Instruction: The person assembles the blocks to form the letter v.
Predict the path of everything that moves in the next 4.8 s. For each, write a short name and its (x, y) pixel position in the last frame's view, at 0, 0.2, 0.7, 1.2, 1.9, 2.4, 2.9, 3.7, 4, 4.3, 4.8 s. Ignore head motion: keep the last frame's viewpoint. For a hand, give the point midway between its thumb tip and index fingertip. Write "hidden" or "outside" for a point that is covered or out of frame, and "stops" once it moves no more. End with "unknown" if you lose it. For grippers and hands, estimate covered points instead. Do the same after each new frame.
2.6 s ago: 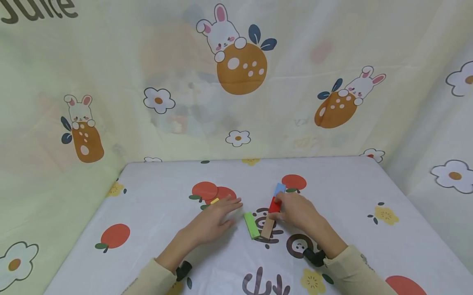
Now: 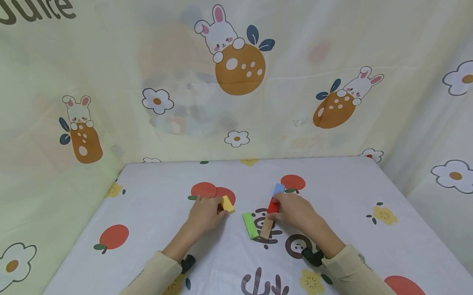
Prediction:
yellow block: (228, 204) (230, 204) (234, 203) (236, 203) (240, 203) (242, 204) stops
left hand: (233, 207) (235, 207) (240, 207) (242, 207) (246, 206) (247, 205) stops

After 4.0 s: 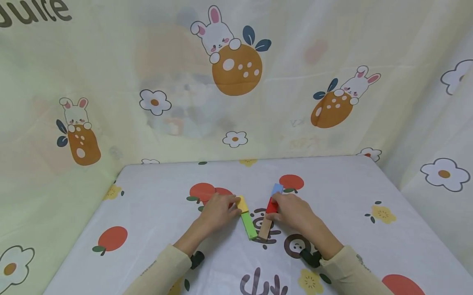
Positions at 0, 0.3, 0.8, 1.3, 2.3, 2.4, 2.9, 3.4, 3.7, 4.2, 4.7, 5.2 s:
left hand: (249, 203) (249, 204) (249, 204) (249, 204) (238, 207) (233, 209) (218, 215) (213, 219) (213, 218) (214, 218) (217, 215) (220, 212)

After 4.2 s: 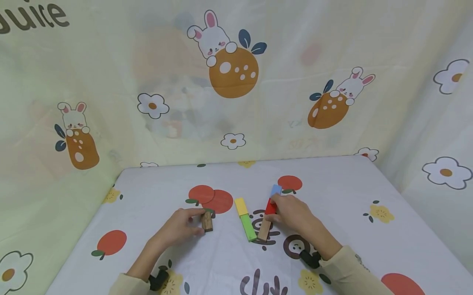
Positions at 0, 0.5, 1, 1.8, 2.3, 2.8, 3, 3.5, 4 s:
dark brown wooden block: (208, 221) (209, 219) (211, 215) (213, 213) (214, 211) (216, 209) (218, 207) (220, 205) (221, 203)
left hand: (213, 220) (216, 218) (219, 214) (220, 211) (221, 209) (224, 207) (226, 208) (228, 205) (229, 201)

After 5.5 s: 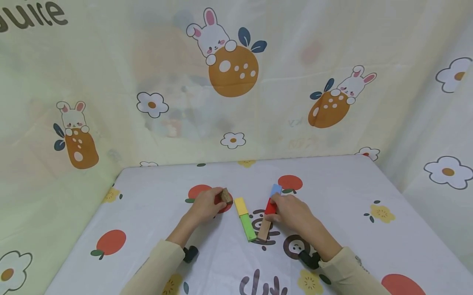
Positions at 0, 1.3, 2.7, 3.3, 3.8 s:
dark brown wooden block: (226, 197) (228, 195) (232, 192) stops
left hand: (233, 195) (233, 193) (238, 190) (240, 190) (242, 190)

